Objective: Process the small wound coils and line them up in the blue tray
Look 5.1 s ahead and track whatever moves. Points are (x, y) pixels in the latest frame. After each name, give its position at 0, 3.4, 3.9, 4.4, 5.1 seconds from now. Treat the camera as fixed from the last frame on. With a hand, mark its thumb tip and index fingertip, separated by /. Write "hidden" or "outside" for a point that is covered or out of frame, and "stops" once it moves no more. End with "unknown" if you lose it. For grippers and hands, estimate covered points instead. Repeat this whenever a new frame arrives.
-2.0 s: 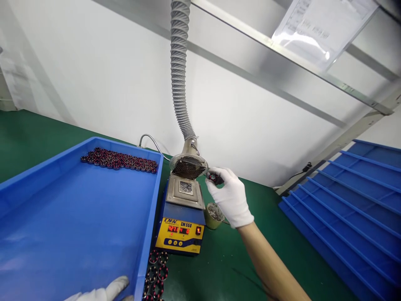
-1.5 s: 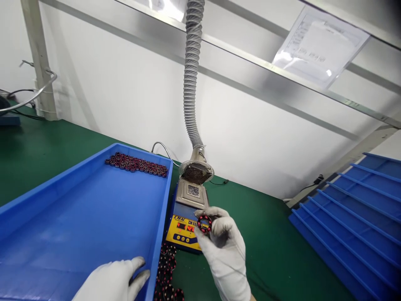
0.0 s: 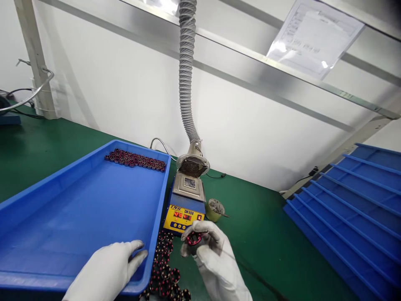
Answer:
left hand: (125, 262)/(145, 251) (184, 238)/(184, 225) (205, 224)/(214, 203) (205, 221)/(209, 208) (199, 216)/(210, 207)

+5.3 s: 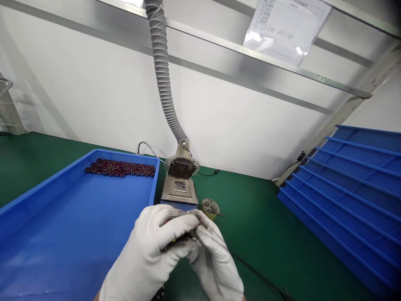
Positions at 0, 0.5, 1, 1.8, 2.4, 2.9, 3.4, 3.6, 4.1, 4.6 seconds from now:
small red wound coil with metal ring: (190, 235) (187, 230) (185, 232) (187, 233) (187, 234) (186, 238) (185, 233) (184, 234) (180, 235) (176, 236)
left hand: (189, 238)/(197, 220) (186, 230)/(190, 230) (178, 220)/(179, 226) (167, 216)/(166, 213) (181, 231)/(185, 238) (191, 219)/(192, 210) (173, 219)/(172, 217) (180, 221)/(177, 204) (181, 220)/(179, 207) (183, 217)/(180, 212)
right hand: (194, 228)/(193, 215) (193, 229)/(189, 218) (190, 231)/(189, 217) (193, 229)/(186, 220) (194, 232)/(189, 219) (179, 242)/(183, 239) (181, 240)/(190, 239) (180, 241)/(189, 241) (176, 241)/(185, 240) (176, 245)/(181, 240)

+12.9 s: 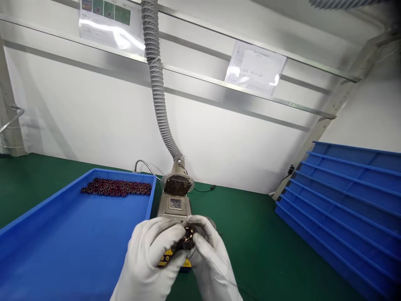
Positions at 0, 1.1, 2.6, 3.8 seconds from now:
small copper wound coil with metal ring: (187, 237) (178, 243) (177, 236) (169, 247)
left hand: (177, 243)/(180, 230) (173, 245)/(177, 236) (161, 235)/(162, 223) (158, 243)/(162, 247)
right hand: (193, 238)/(189, 224) (204, 228)/(202, 232) (182, 234)/(177, 225) (174, 246)/(177, 238)

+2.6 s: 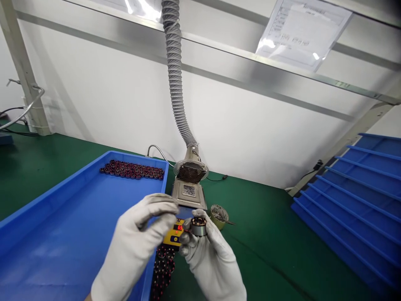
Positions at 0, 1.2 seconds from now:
small copper wound coil with metal ring: (199, 226) (192, 237)
left hand: (182, 223)/(184, 211) (181, 231)/(186, 238)
right hand: (205, 225)/(198, 214) (198, 237)/(198, 227)

